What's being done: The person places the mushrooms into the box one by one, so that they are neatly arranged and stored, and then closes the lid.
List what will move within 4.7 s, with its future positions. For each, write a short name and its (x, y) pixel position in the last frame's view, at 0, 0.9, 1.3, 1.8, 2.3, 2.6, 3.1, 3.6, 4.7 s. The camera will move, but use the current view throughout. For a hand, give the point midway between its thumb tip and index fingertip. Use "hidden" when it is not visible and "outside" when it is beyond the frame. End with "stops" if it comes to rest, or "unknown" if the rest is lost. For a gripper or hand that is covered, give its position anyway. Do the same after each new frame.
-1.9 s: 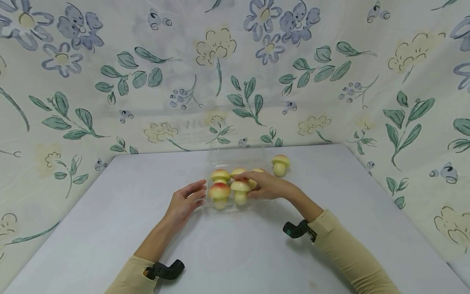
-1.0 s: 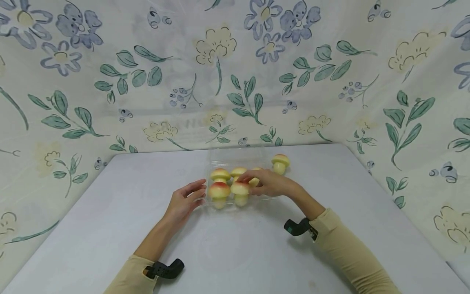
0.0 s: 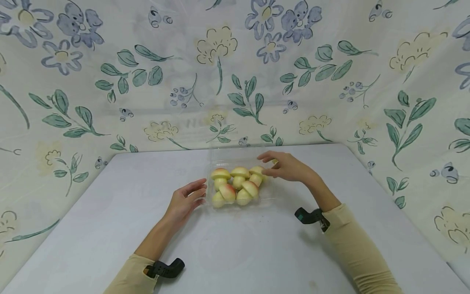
yellow toy mushroom with pink cap: (281, 164) (281, 165) (281, 164) (280, 165) (280, 165) (281, 165) (283, 166) (283, 163) (269, 169)
right hand: (247, 166) (263, 159) (266, 160) (267, 161) (265, 162) (266, 162) (267, 163) (267, 162) (252, 168)

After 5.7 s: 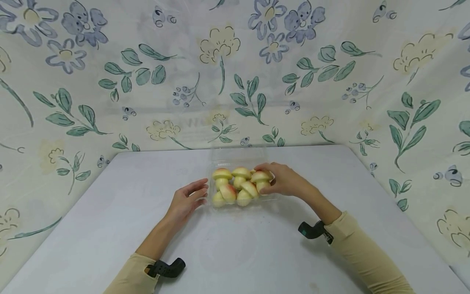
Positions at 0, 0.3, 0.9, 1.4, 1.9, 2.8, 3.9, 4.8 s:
yellow toy mushroom with pink cap: (261, 181) (262, 182) (263, 184) (261, 191) stops
right hand: (245, 181) (247, 181) (248, 177) (247, 183) (248, 183) (249, 180) (257, 159) (257, 155)

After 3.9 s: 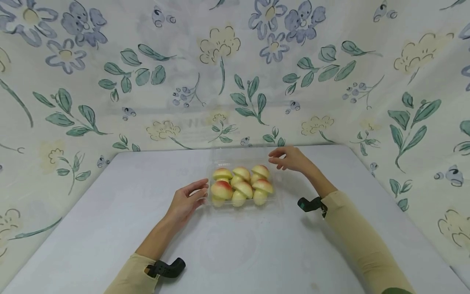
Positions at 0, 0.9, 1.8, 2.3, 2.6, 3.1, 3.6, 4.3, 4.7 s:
clear plastic box with hinged lid: (242, 180) (242, 180) (242, 179) (242, 174) (243, 168) (241, 167) (242, 172) (243, 177) (242, 179)
right hand: (257, 159) (257, 155) (257, 154) (259, 146) (260, 139) (261, 138) (263, 146) (264, 157) (264, 161)

